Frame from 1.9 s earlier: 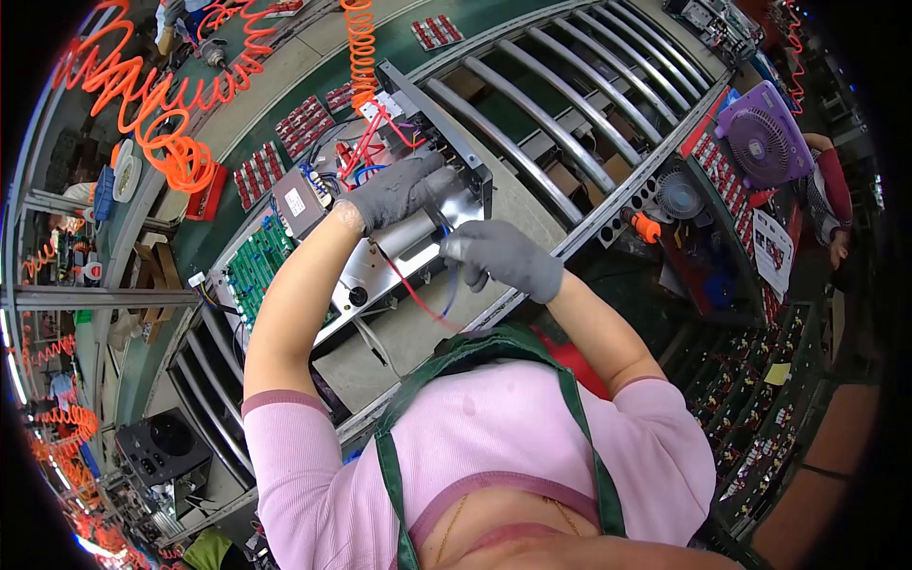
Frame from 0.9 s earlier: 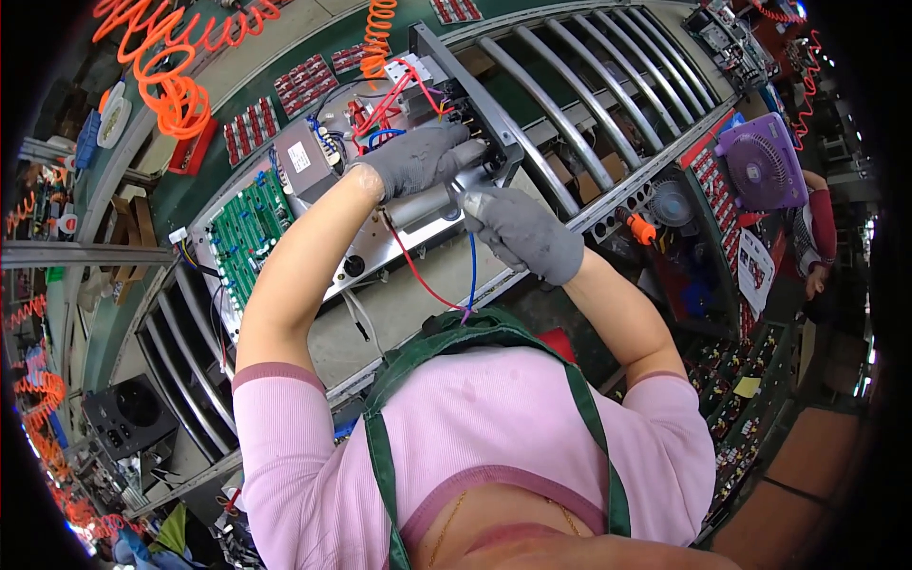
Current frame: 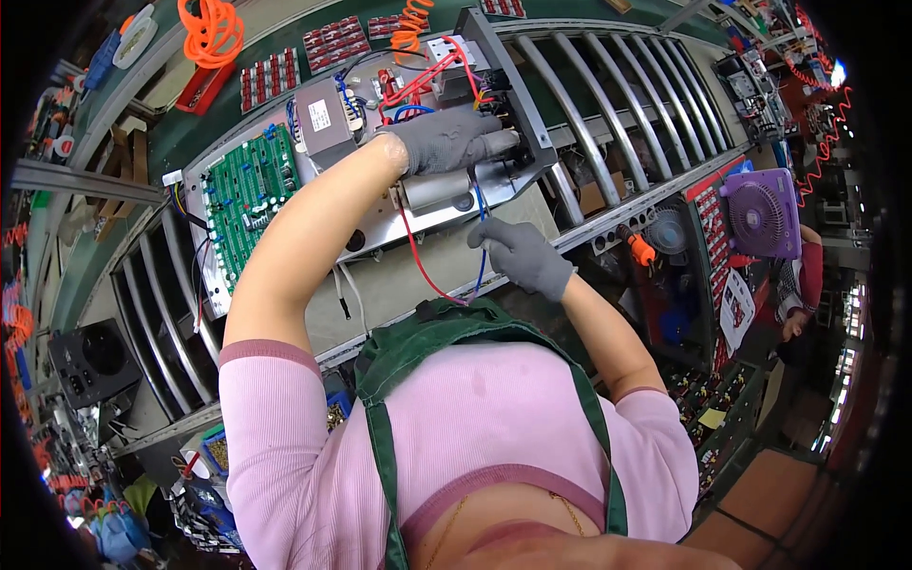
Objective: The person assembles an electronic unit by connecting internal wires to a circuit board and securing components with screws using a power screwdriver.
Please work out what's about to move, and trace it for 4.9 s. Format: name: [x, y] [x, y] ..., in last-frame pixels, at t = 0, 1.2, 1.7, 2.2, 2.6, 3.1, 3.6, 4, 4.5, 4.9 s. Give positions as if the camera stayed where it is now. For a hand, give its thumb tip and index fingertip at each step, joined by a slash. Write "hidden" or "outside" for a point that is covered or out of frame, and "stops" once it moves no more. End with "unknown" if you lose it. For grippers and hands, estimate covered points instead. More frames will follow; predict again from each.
metal electronic unit chassis: [356, 164] [356, 164] [356, 164] [356, 164] [358, 187] [371, 215] stops
blue wire: [484, 242] [487, 214] [505, 209] [505, 209] [505, 209] [505, 209] [490, 224] [497, 149] [492, 235] [483, 168]
red wire: [416, 256] [416, 256] [416, 256] [416, 256] [416, 256] [416, 256] [416, 256] [416, 256] [416, 256] [442, 257]
left hand: [506, 149]/[493, 143] [385, 285]/[404, 268] [374, 486]/[376, 486] [265, 340]/[236, 333] [247, 293]/[238, 291] [269, 327]/[249, 330] [422, 263]/[425, 243] [462, 216]/[458, 198] [477, 210]/[461, 205] [476, 251]/[477, 241]
right hand: [486, 242]/[474, 239] [453, 294]/[431, 296] [471, 287]/[466, 283] [501, 210]/[509, 178] [495, 191]/[503, 176] [519, 251]/[507, 243] [485, 258]/[485, 253] [473, 187]/[476, 183] [500, 229]/[507, 219] [463, 293]/[462, 274]

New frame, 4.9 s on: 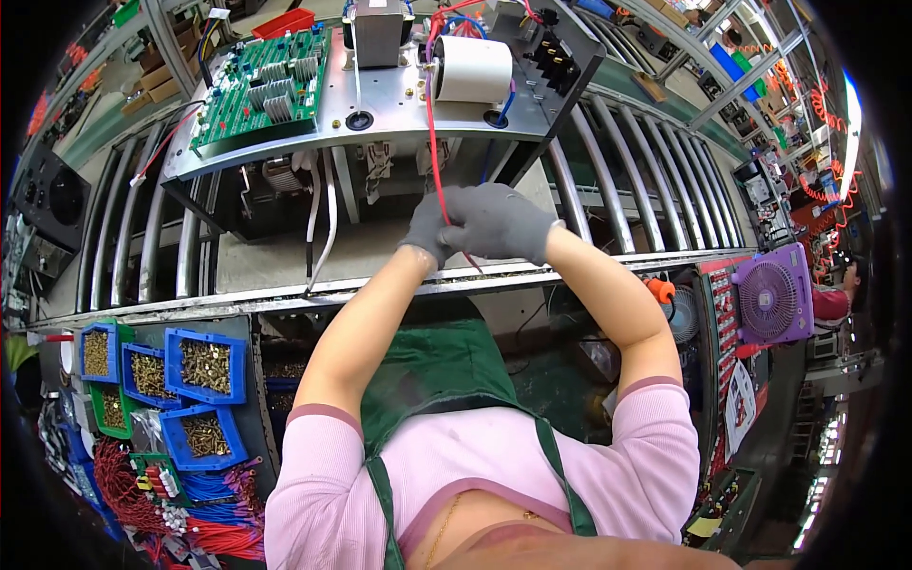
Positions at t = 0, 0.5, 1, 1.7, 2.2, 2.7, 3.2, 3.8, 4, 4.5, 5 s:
red wire: [436, 171] [467, 66] [468, 119] hidden hidden [457, 110] stops
small green circuit board with twisted lead: [157, 477] [157, 477] [157, 477] [157, 477] [154, 466] [109, 492] [339, 292] [406, 211] [413, 200] [440, 194] [432, 202]
left hand: [474, 216]/[477, 208] [475, 151]/[465, 159] [486, 149]/[476, 158] [465, 234]/[454, 220] [123, 449]/[120, 471] unknown
right hand: [447, 228]/[452, 215] [502, 71]/[515, 68] [490, 117]/[497, 102] [480, 99]/[494, 41] [504, 119]/[514, 73] [295, 297]/[265, 261] [387, 277]/[368, 255] [436, 182]/[447, 197] [438, 165]/[440, 183] [448, 198]/[448, 195] [451, 192]/[447, 190]

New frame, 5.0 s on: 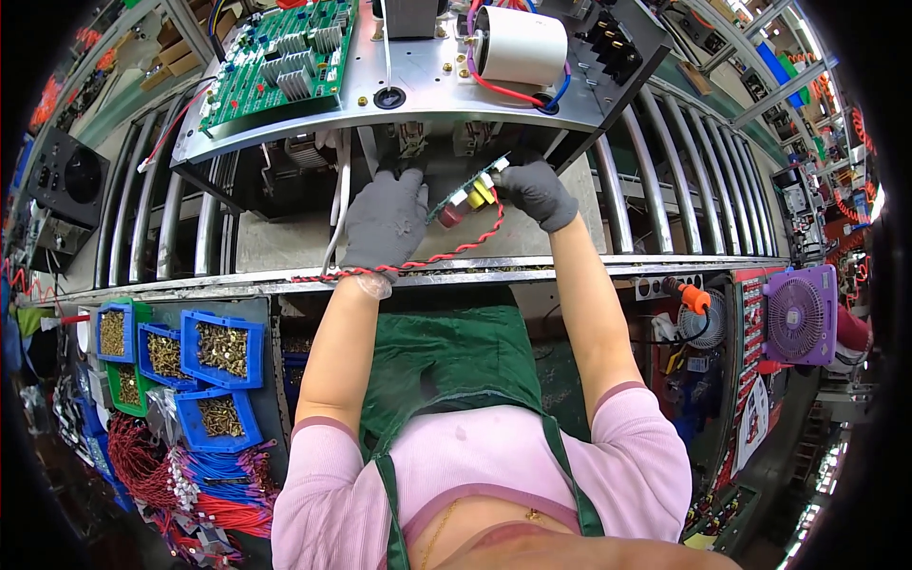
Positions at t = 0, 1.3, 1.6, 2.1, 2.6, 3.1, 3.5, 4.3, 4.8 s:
small green circuit board with twisted lead: [469, 192] [440, 149] stops
white cable with black tip: [343, 207] [343, 207] [343, 207] [343, 207] [343, 207] [343, 207] [343, 207] [343, 207] [384, 212]
left hand: [419, 190]/[413, 187] [424, 181]/[411, 194] [431, 178]/[427, 189] [446, 159]/[428, 142] [440, 175]/[428, 164] [367, 91]/[394, 62] [391, 88]/[387, 70] [286, 207]/[288, 197] [336, 202]/[350, 190]
right hand: [489, 177]/[485, 173] [483, 158]/[481, 151] [486, 149]/[495, 149] [431, 133]/[414, 108] [440, 168]/[437, 172] [401, 128]/[390, 125] [392, 141]/[383, 131] [398, 241]/[390, 225] [398, 249]/[388, 229]

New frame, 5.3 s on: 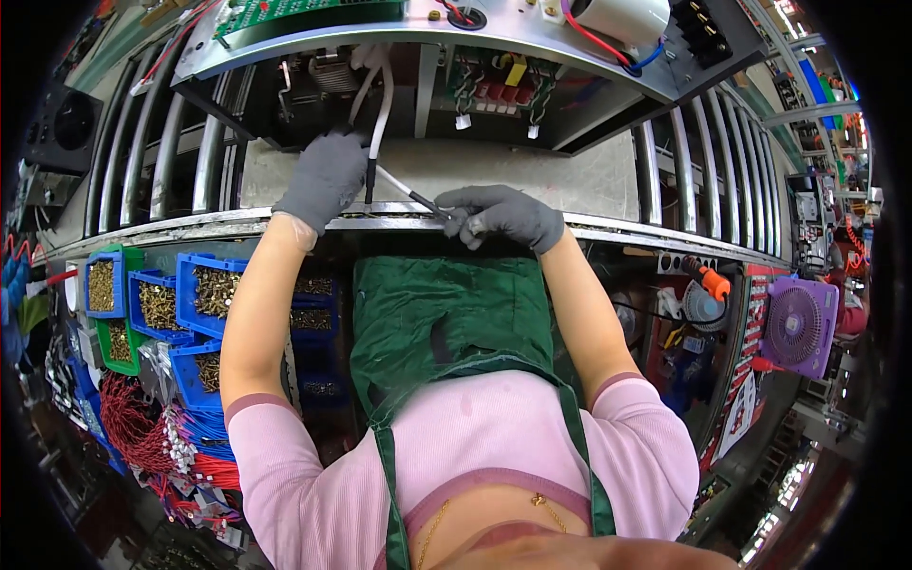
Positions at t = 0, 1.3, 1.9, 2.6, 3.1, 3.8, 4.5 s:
white cable with black tip: [382, 168] [304, 88] [329, 87] [489, 146] [497, 148] [483, 133] [510, 124]
white cable with black tip: [361, 103] [364, 122] stops
left hand: [362, 169]/[368, 164] [348, 128]/[349, 108] [373, 125]/[310, 83] [431, 104]/[390, 70] [399, 117]/[378, 125] [439, 120]/[397, 105] [491, 118]/[504, 103]
right hand: [468, 228]/[438, 208] [426, 153]/[429, 147] [426, 154]/[425, 138] [498, 147]/[490, 141] [508, 153]/[504, 149] [550, 181]/[543, 180] [567, 154]/[563, 130]

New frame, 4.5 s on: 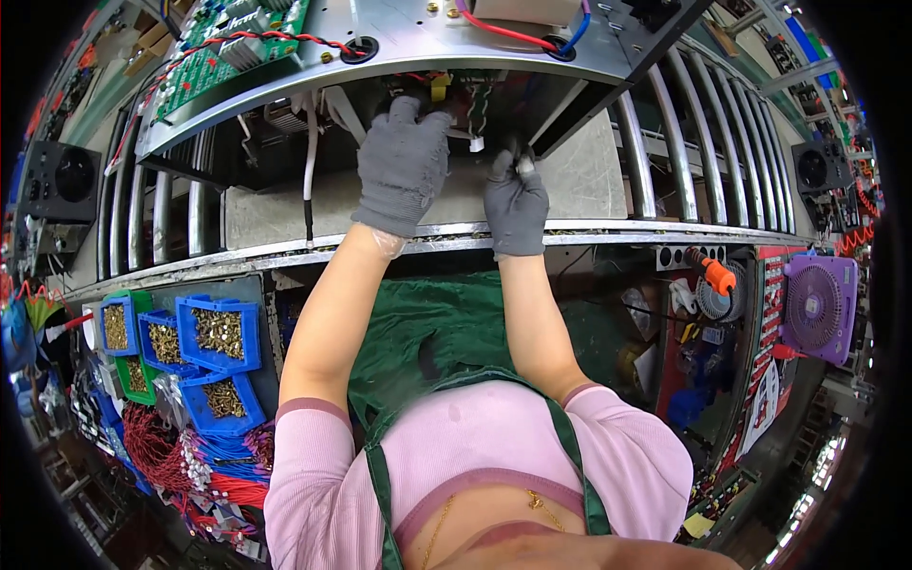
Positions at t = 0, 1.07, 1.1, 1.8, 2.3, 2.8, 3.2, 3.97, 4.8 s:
white cable with black tip: [309, 164] hidden hidden hidden hidden [347, 109] [348, 106] [364, 87] hidden
left hand: [432, 136]/[443, 117] [386, 160]/[375, 127] [391, 155]/[380, 123] [360, 149]/[361, 133] [389, 186]/[392, 170] [331, 153]/[330, 142] [342, 148]/[343, 132] [352, 143]/[329, 146] [396, 99]/[383, 107]
right hand: [530, 156]/[525, 132] [383, 211]/[383, 187] [393, 200]/[397, 171] [388, 151]/[376, 160] [406, 178]/[407, 170] [402, 174]/[410, 172] [390, 166]/[396, 171] [428, 137]/[424, 116] [442, 110]/[450, 114]

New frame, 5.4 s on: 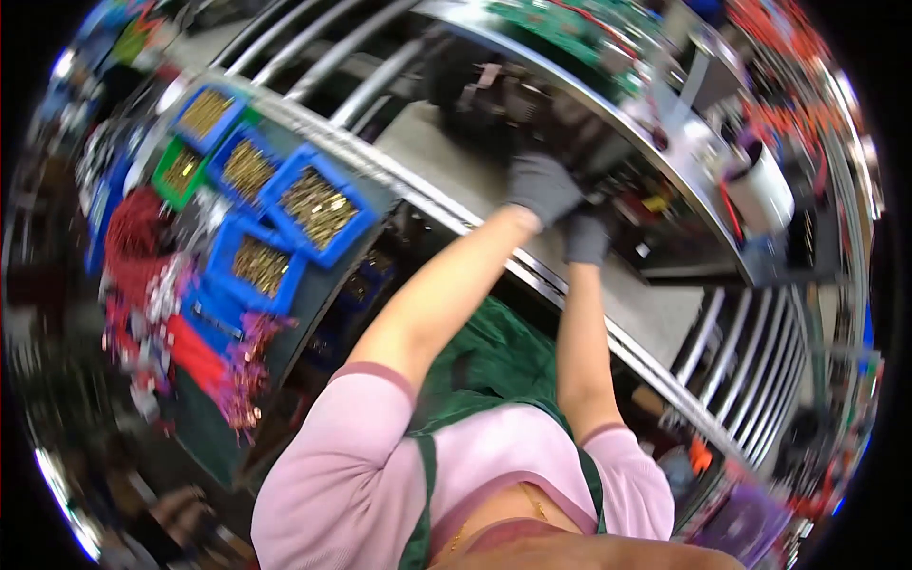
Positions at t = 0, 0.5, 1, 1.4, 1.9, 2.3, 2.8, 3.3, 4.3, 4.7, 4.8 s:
left hand: [594, 183]/[570, 169] [604, 179]/[579, 111] [588, 186]/[559, 112] [574, 166]/[569, 144] [570, 163]/[563, 156] [586, 169]/[589, 142] [583, 190]/[577, 171] [167, 196]/[164, 189] [108, 172]/[111, 172] unknown
right hand: [585, 199]/[599, 195] [585, 204]/[592, 200] [590, 229]/[596, 224] [604, 221]/[606, 208] [579, 206]/[582, 205] [599, 206]/[594, 207] [607, 210]/[613, 197] [591, 243]/[591, 237] [508, 199]/[502, 191] stops

